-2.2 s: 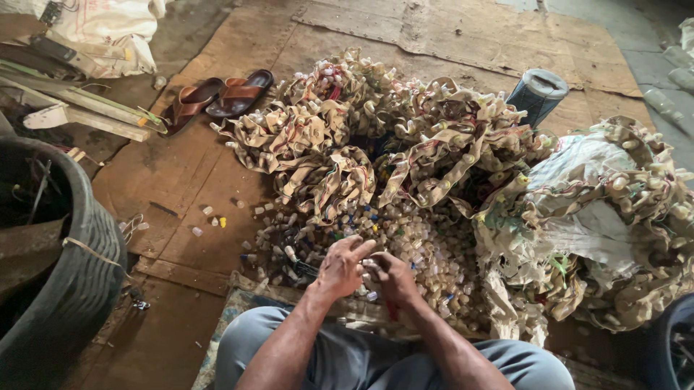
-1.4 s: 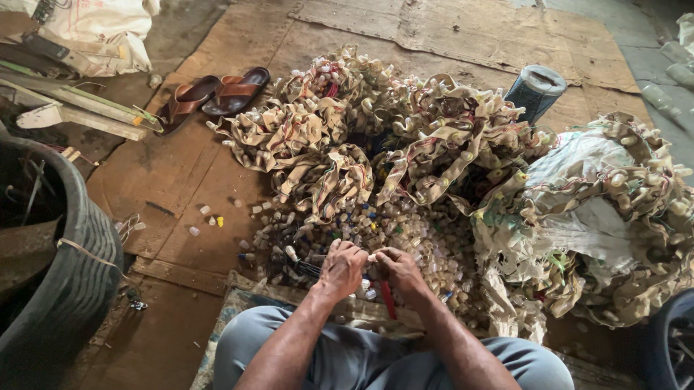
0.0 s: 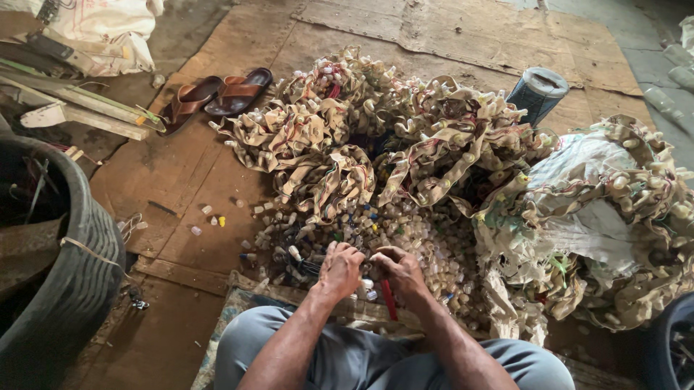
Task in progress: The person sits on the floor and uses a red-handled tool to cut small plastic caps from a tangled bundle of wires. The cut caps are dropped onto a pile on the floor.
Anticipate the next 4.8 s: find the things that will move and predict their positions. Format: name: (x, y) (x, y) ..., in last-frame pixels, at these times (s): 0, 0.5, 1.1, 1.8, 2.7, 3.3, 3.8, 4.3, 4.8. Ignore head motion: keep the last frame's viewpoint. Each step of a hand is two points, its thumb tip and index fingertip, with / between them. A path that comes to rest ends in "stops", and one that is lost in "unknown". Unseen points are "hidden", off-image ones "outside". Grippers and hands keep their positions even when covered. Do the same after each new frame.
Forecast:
red-handled cutting snips: (386, 288) (386, 288) (386, 288) (388, 258) (374, 265) (370, 262) (395, 249) (392, 275) (390, 294)
left hand: (359, 275)/(360, 263) (361, 269)/(368, 252) (369, 268)/(367, 263) (362, 250)/(358, 256) (347, 246)/(346, 252) (349, 246)/(347, 250) (354, 246)/(351, 240) (356, 278)/(350, 273) (359, 266)/(360, 262)
right hand: (378, 257)/(373, 255) (371, 264)/(367, 261) (381, 254)/(377, 257) (381, 277)/(384, 297) (388, 296)/(388, 289) (367, 282)/(378, 293) (392, 265)/(395, 270) (386, 272)/(388, 269) (378, 255)/(374, 267)

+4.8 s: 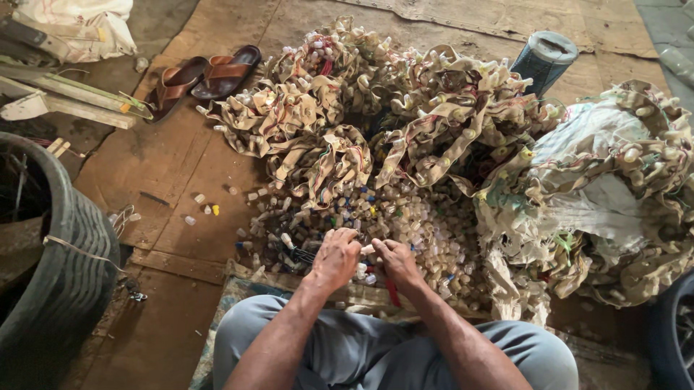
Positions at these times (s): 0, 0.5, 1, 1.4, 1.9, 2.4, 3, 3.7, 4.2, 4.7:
red-handled cutting snips: (389, 284) (389, 284) (389, 284) (389, 284) (389, 284) (389, 284) (383, 259) (380, 235) (366, 250) (367, 248)
left hand: (356, 252)/(357, 248) (350, 257)/(355, 250) (353, 252)/(357, 246) (355, 254)/(355, 250) (352, 259)/(356, 248) (357, 248)/(362, 241) (350, 233)/(348, 230) (340, 222)/(338, 218) (340, 225)/(339, 223) (338, 231)/(338, 234)
right hand: (375, 240)/(371, 252) (374, 259)/(371, 241) (376, 255)/(371, 244) (392, 234)/(391, 221) (368, 245)/(367, 246) (377, 239)/(373, 244) (372, 270)/(388, 280) (396, 263)/(389, 256) (385, 274)/(381, 268) (387, 270)/(377, 259)

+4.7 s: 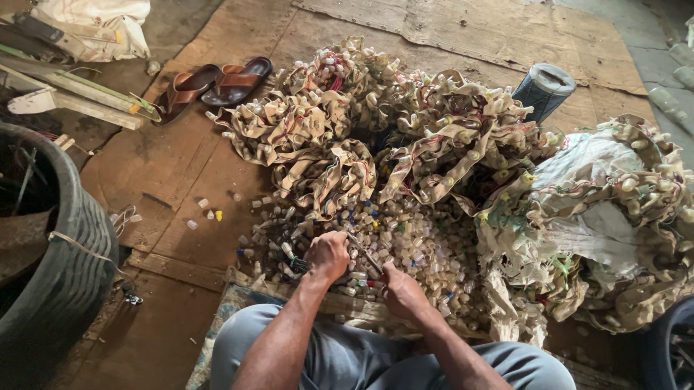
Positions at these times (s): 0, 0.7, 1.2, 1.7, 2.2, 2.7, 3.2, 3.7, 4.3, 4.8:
red-handled cutting snips: (371, 260) (394, 260) (389, 268) (380, 282) stops
left hand: (343, 241)/(343, 245) (346, 238)/(346, 236) (354, 273)/(356, 261) (363, 264)/(363, 260) (358, 262)/(361, 260) (357, 263)/(361, 261) (356, 264)/(360, 260) (354, 264)/(358, 258) stops
right hand: (390, 283)/(380, 272) (387, 259)/(385, 271) (384, 269)/(385, 270) (375, 256)/(374, 265) (375, 254)/(372, 260) (379, 253)/(376, 259) (371, 259)/(367, 257) (373, 257)/(371, 256) (369, 266)/(370, 258) (377, 256)/(372, 274)

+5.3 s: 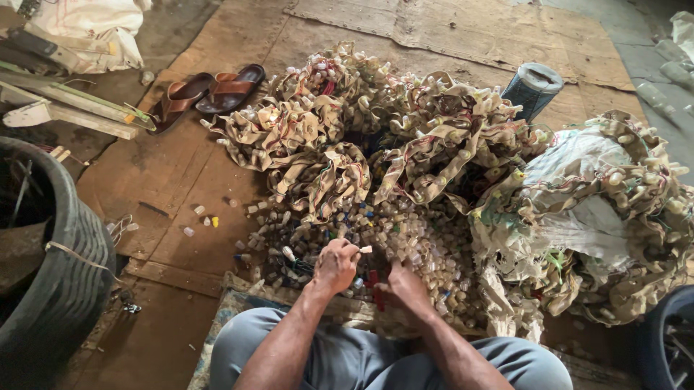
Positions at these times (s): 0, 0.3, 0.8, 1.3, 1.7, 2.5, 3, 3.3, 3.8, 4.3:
red-handled cutting snips: (375, 276) (375, 273) (384, 247) (392, 258) (380, 264) (375, 269) (376, 270) (366, 267) (392, 248) (389, 268)
left hand: (358, 254)/(356, 254) (354, 251)/(351, 251) (349, 249)/(347, 246) (341, 248)/(346, 244) (338, 247)/(340, 243) (341, 248)/(346, 243) (338, 254)/(350, 239) (340, 251)/(349, 235) (348, 234)/(342, 232) (355, 258)/(354, 252)
right hand: (378, 274)/(391, 257) (372, 286)/(381, 289) (378, 275)/(377, 271) (407, 283)/(405, 280) (399, 286)/(400, 285) (401, 291)/(398, 290) (391, 292)/(391, 288) (378, 290)/(374, 288) (393, 264)/(387, 262) (386, 272)/(389, 274)

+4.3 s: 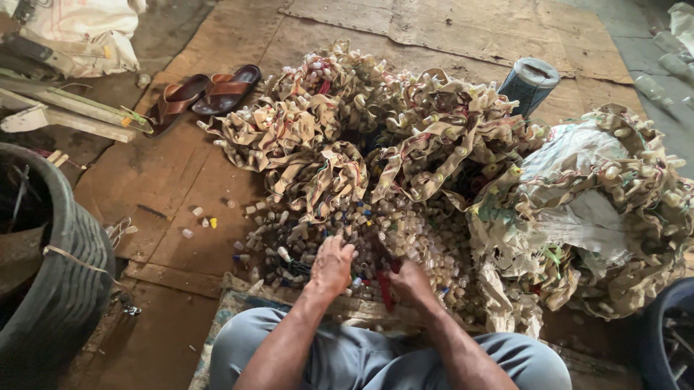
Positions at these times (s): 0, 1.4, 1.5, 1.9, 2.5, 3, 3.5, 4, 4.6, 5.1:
red-handled cutting snips: (386, 265) (390, 283) stops
dark wire bundle with plastic caps: (307, 266) (301, 270) (299, 267) (311, 242) (344, 237) (347, 244) (332, 234) (355, 257) (345, 241) (344, 243)
left hand: (353, 257)/(351, 250) (341, 255)/(340, 251) (333, 250)/(332, 248) (295, 214)/(302, 214) (328, 186)/(326, 190) (311, 248)/(324, 237) (313, 244)/(307, 239) (353, 257)/(353, 257) (313, 251)/(310, 244) (345, 253)/(342, 234)
right hand: (384, 270)/(388, 272) (359, 276)/(355, 268) (361, 273)/(357, 266) (359, 261)/(361, 239) (384, 232)/(377, 243) (398, 228)/(396, 232) (394, 232)/(402, 222) (382, 238)/(387, 214) (384, 248)/(382, 241) (392, 243)/(408, 229)

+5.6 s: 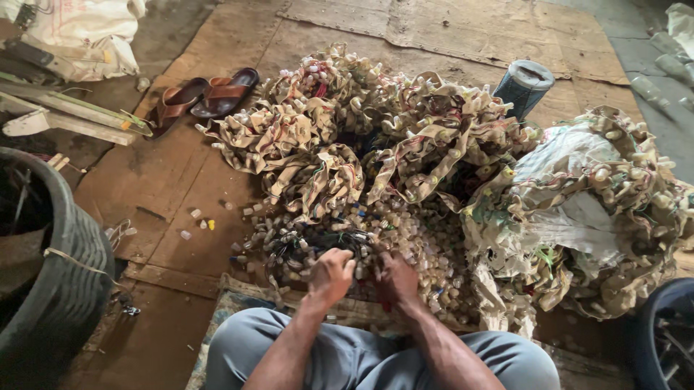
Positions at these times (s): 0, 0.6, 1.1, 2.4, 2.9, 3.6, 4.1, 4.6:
red-handled cutting snips: (384, 292) (384, 292) (384, 292) (384, 292) (384, 292) (422, 232) (399, 232) (408, 229)
dark wire bundle with plastic caps: (325, 244) (319, 244) (321, 244) (318, 244) (318, 245) (346, 235) (332, 240) (330, 237)
left hand: (353, 261)/(351, 254) (362, 248)/(367, 237) (358, 251)/(363, 239) (361, 242)/(357, 239) (362, 241)/(361, 234) (342, 224)/(344, 219) (344, 224)/(346, 221) (356, 233)/(355, 224)
right hand: (376, 267)/(379, 255) (376, 233)/(374, 251) (376, 232)/(374, 241) (386, 234)/(384, 238) (406, 275)/(413, 275) (440, 239)/(441, 244) (404, 245)/(407, 246) (387, 249)/(384, 249)

